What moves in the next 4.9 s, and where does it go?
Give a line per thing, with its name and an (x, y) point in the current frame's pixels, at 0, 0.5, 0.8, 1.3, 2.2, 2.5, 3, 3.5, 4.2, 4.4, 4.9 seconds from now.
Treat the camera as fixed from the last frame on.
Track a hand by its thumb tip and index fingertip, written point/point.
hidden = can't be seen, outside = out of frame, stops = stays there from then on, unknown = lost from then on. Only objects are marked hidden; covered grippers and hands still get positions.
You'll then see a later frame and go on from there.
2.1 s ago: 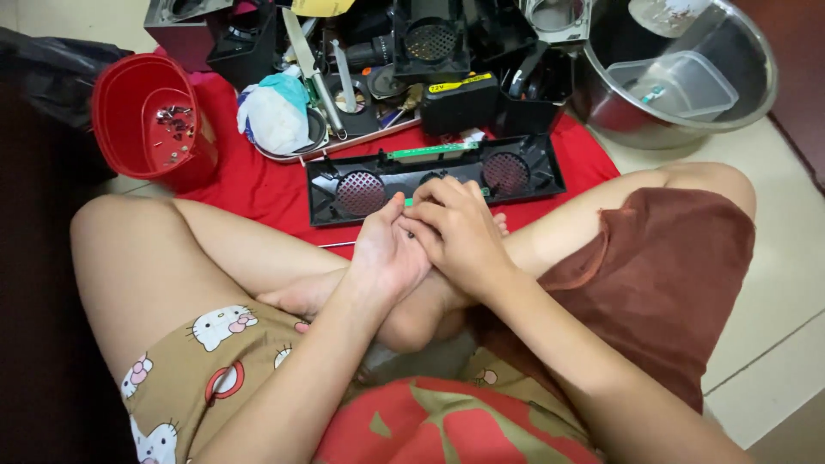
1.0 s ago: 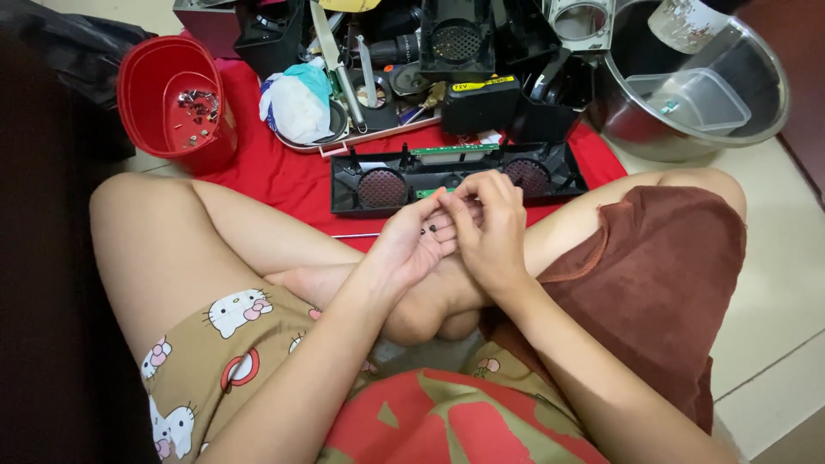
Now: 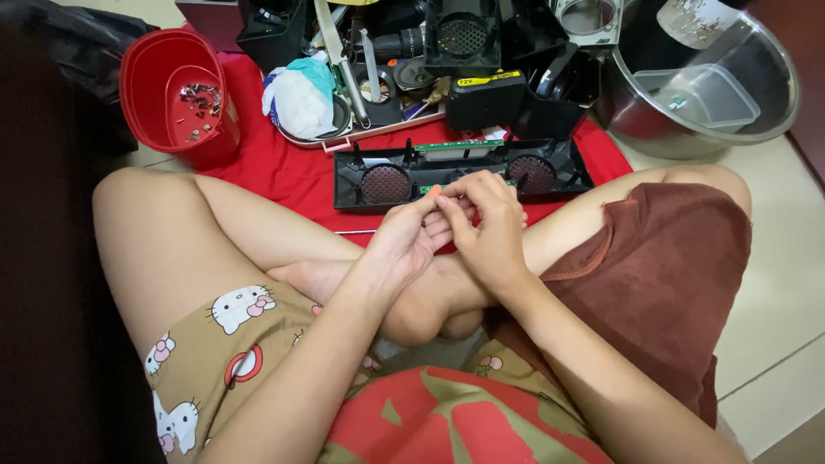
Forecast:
left hand: (441, 185)/(454, 193) (437, 194)/(440, 207) (441, 188)/(443, 200) (442, 188)/(444, 200) (439, 194)/(441, 202) (428, 184)/(441, 204) (356, 180)/(360, 200) stops
right hand: (436, 198)/(441, 197) (433, 213)/(433, 212) (436, 208)/(440, 207) (440, 203)/(441, 200) (441, 206)/(441, 203) (444, 200)/(445, 198) (446, 188)/(445, 184) (433, 195)/(431, 193) (433, 200)/(433, 197) (429, 194)/(432, 194) (426, 206)/(433, 201)

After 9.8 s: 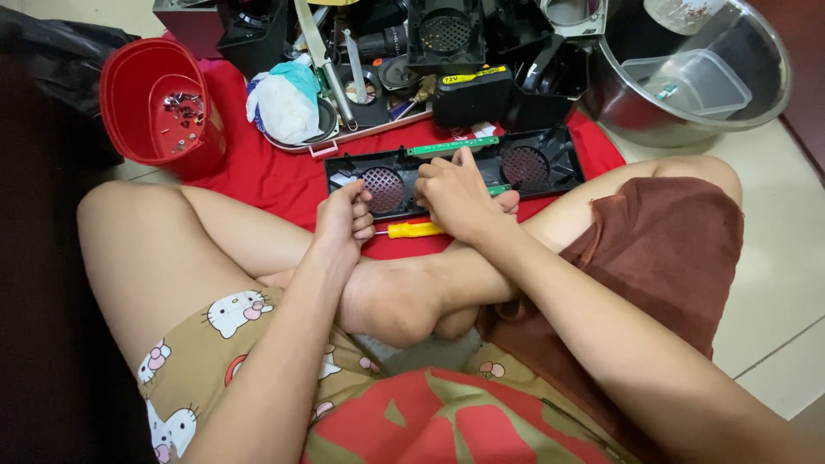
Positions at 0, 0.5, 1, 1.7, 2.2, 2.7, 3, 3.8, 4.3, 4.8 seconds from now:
left hand: (361, 183)/(366, 197) (364, 182)/(371, 197) (369, 186)/(375, 200) (371, 187)/(377, 200) (372, 189)/(379, 203) (372, 195)/(381, 187) (365, 203)/(365, 176) (348, 180)/(382, 184) (355, 187)/(376, 186) (377, 185)/(393, 190)
right hand: (416, 200)/(427, 199) (420, 204)/(428, 199) (419, 201)/(429, 197) (421, 202)/(427, 202) (417, 225)/(414, 201) (407, 205)/(400, 208) (392, 197)/(388, 200) (381, 208)/(373, 189) (364, 223)/(367, 220) (377, 194)/(383, 193)

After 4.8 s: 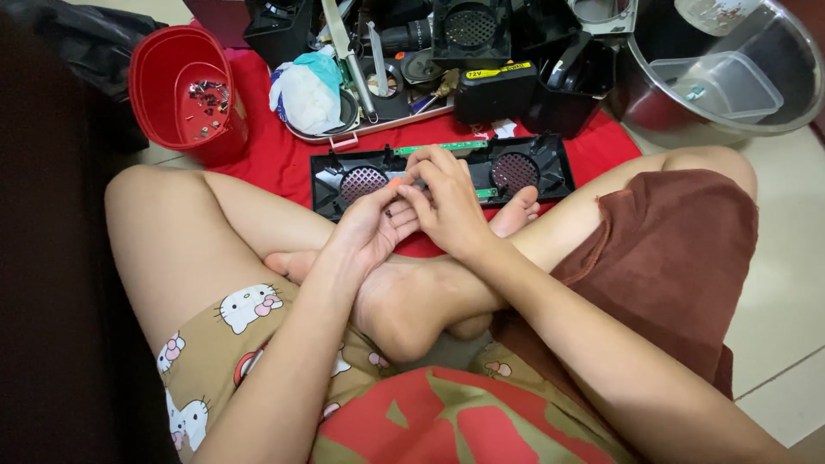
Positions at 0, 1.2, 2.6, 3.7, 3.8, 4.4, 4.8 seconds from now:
right hand: (399, 187)/(404, 186) (404, 195)/(403, 189) (489, 144)/(486, 139) stops

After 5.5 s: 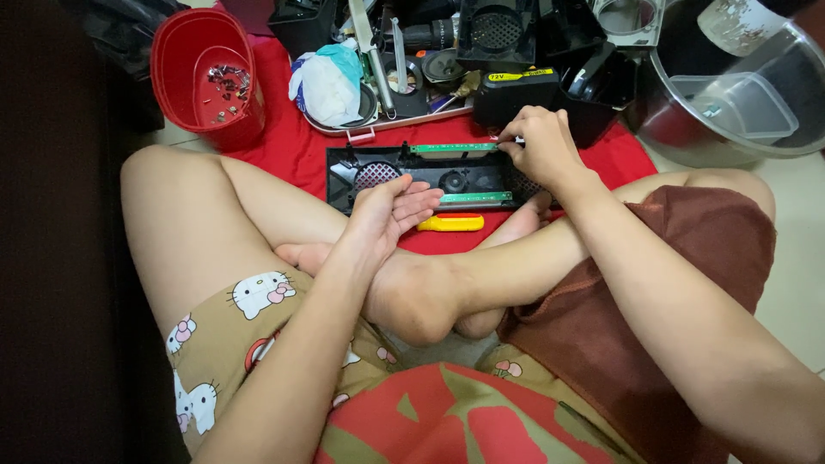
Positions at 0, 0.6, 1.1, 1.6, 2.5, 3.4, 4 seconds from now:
left hand: (405, 176)/(424, 186) (404, 176)/(424, 186) (404, 176)/(424, 186) (403, 176)/(423, 186) (404, 176)/(423, 186) (409, 178)/(449, 187) (427, 179)/(444, 193)
right hand: (503, 148)/(503, 146) (502, 147)/(504, 145) (502, 147)/(505, 144) (501, 149)/(504, 146) (499, 147)/(502, 146) (424, 225)/(424, 224) (439, 202)/(446, 204)

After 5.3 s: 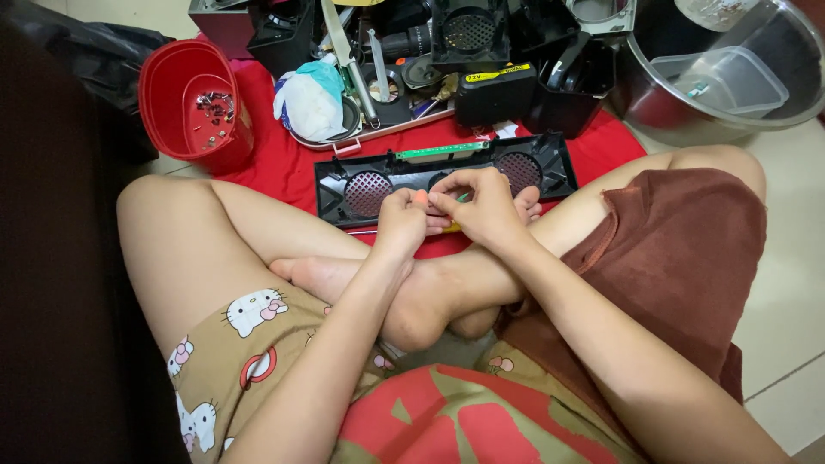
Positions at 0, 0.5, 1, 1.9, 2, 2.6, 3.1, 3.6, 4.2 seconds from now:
left hand: (420, 190)/(432, 200) (420, 192)/(433, 203) (391, 172)/(380, 154) (409, 178)/(397, 168) (409, 178)/(397, 168) (406, 180)/(399, 169) (408, 180)/(399, 168) (410, 180)/(399, 169) (387, 159)/(393, 157)
right hand: (436, 200)/(433, 194) (438, 198)/(436, 193) (420, 163)/(420, 162) (396, 164)/(399, 165) (396, 165)/(401, 165) (398, 170)/(404, 164) (401, 169)/(404, 168) (401, 167)/(404, 166) (387, 160)/(383, 160)

